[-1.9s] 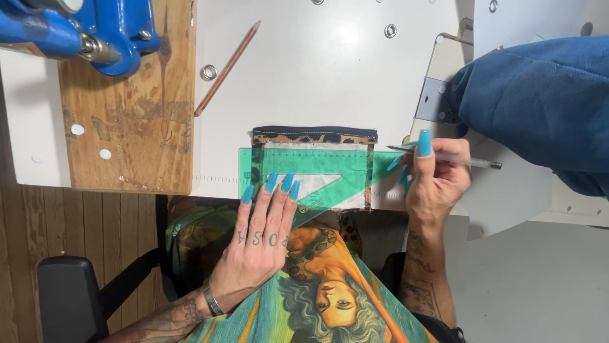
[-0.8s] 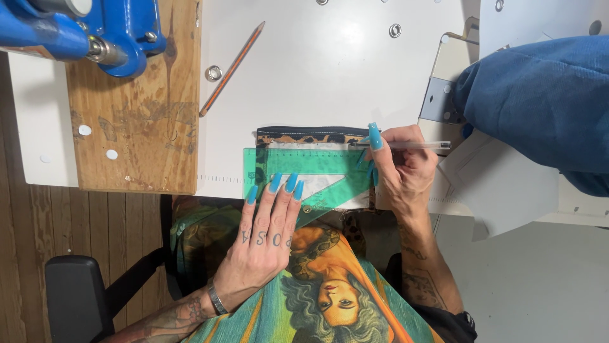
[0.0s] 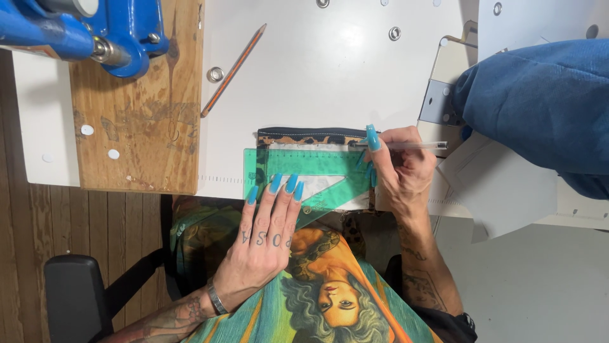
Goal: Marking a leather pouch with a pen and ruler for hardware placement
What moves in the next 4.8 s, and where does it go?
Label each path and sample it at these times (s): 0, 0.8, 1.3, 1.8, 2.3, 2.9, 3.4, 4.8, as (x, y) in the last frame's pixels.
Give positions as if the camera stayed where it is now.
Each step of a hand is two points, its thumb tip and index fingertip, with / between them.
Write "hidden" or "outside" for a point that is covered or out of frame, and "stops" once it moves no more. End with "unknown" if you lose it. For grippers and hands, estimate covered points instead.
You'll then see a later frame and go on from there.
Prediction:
clear ballpoint pen: (397, 145) (399, 147) (427, 140) (339, 146) (326, 141) (327, 140) (355, 134) (427, 170)
right hand: (374, 138)/(372, 151) (374, 140)/(375, 147) (423, 130)/(417, 125) (324, 139)/(324, 148) (314, 135)/(314, 143) (314, 136)/(314, 143) (346, 125)/(346, 134) (422, 160)/(418, 165)

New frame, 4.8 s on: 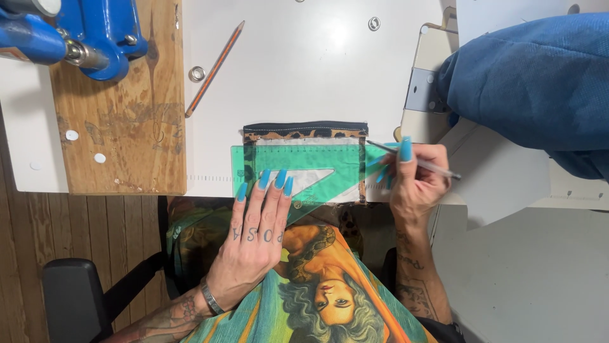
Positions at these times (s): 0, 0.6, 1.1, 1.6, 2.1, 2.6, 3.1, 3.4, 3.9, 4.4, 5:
clear ballpoint pen: (413, 159) (407, 159) (406, 159) (407, 159) (407, 159) (412, 159) (414, 158) (420, 157) (412, 158) (415, 149) (410, 144)
right hand: (407, 149)/(404, 155) (401, 149)/(400, 153) (400, 150)/(400, 153) (400, 148)/(400, 154) (401, 149)/(401, 153) (407, 147)/(407, 152) (410, 147)/(409, 153) (416, 146)/(413, 153) (408, 146)/(406, 151) (411, 134)/(406, 145) (401, 128)/(397, 141)

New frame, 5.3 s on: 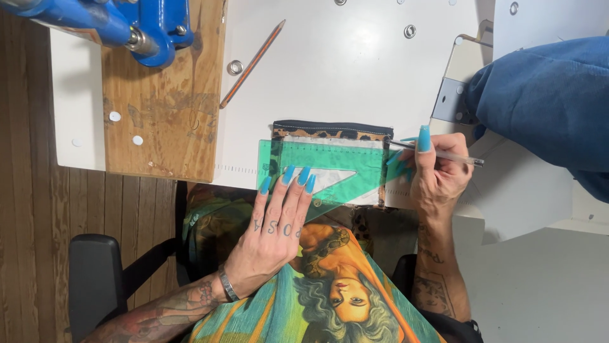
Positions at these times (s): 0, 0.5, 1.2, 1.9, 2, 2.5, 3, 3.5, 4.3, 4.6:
clear ballpoint pen: (436, 152) (435, 152) (435, 152) (435, 152) (434, 152) (457, 154) (341, 137) (325, 136) stops
right hand: (427, 136)/(423, 149) (424, 137)/(421, 149) (424, 138)/(421, 150) (425, 138)/(422, 150) (423, 137)/(420, 149) (455, 143)/(451, 148) (327, 129)/(326, 138) (313, 131)/(312, 136) stops

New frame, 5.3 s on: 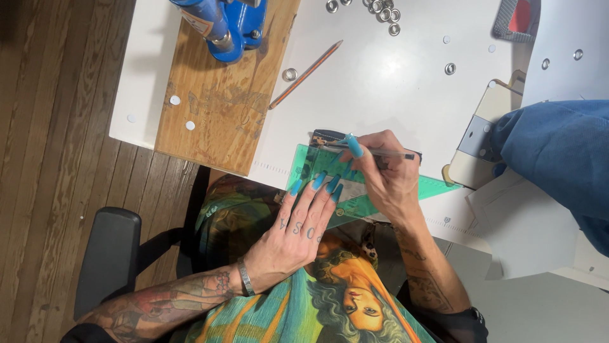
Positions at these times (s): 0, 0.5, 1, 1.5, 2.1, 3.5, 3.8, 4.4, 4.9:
clear ballpoint pen: (365, 151) (364, 150) (397, 150) (537, 224) (498, 205) (497, 216) (491, 213) (487, 203) (487, 199)
green triangular ruler: (356, 185) (357, 186) (357, 186) (357, 187) (355, 186) (367, 193) (374, 191) (371, 188) (369, 189)
left hand: (323, 225)/(335, 200) (323, 226)/(336, 201) (322, 226)/(338, 201) (323, 226)/(338, 203) (321, 223)/(337, 202) (335, 230)/(350, 216) (344, 229)/(355, 210) stops
right hand: (356, 146)/(352, 148) (356, 149)/(352, 148) (389, 141)/(383, 148) (551, 214)/(535, 221) (501, 195)/(493, 200) (463, 206)/(482, 198) (457, 201)/(477, 194) (452, 191)/(474, 183) (450, 190)/(473, 181)

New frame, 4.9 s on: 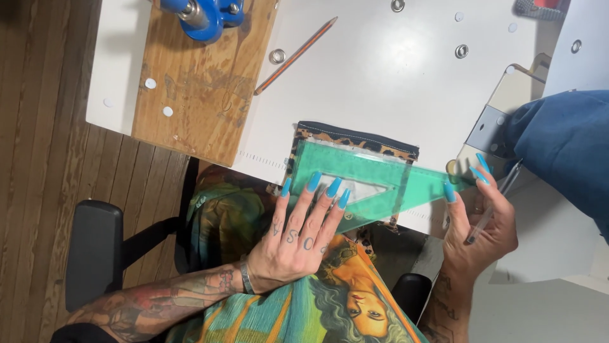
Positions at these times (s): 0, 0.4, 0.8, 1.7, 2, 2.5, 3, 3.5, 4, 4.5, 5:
clear ballpoint pen: (494, 202) (498, 206) (497, 203) (494, 193) (483, 208) (440, 207) (439, 204) (446, 205) (444, 207) stops
green triangular ruler: (363, 185) (366, 185) (365, 182) (364, 182) (358, 183) (348, 181) stops
left hand: (335, 226)/(340, 206) (335, 229)/(342, 206) (335, 221)/(341, 202) (328, 219)/(339, 202) (330, 220)/(336, 204) (317, 227)/(331, 204) (317, 223)/(332, 200) (324, 221)/(336, 202) (319, 223)/(339, 201) (319, 219)/(336, 200) (314, 224)/(334, 200)
right hand: (453, 189)/(479, 181) (453, 188)/(484, 187) (454, 187)/(483, 183) (481, 193)/(476, 173) (468, 208)/(464, 180) (421, 218)/(423, 190) (421, 215)/(423, 189) (426, 213)/(427, 188) (414, 204)/(423, 182) (412, 205)/(420, 185) (404, 206)/(417, 183)

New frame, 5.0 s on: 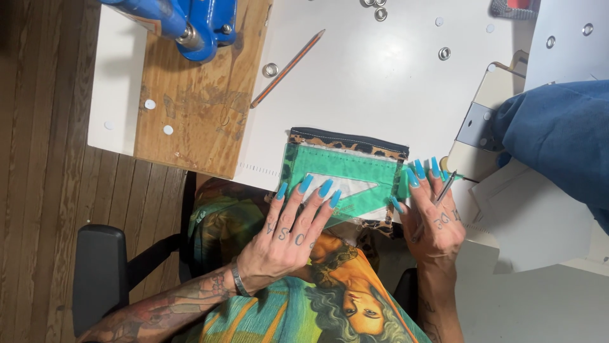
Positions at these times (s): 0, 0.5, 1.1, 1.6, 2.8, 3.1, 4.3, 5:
clear ballpoint pen: (435, 203) (441, 202) (476, 177) (454, 163) (489, 149) (391, 154) (368, 150) (367, 150)
right hand: (401, 204)/(411, 182) (420, 210)/(421, 184) (476, 166)/(478, 151) (452, 155)/(437, 153) (490, 132)/(476, 142) (377, 143)/(369, 148) (352, 142)/(347, 148) (348, 143)/(343, 150)

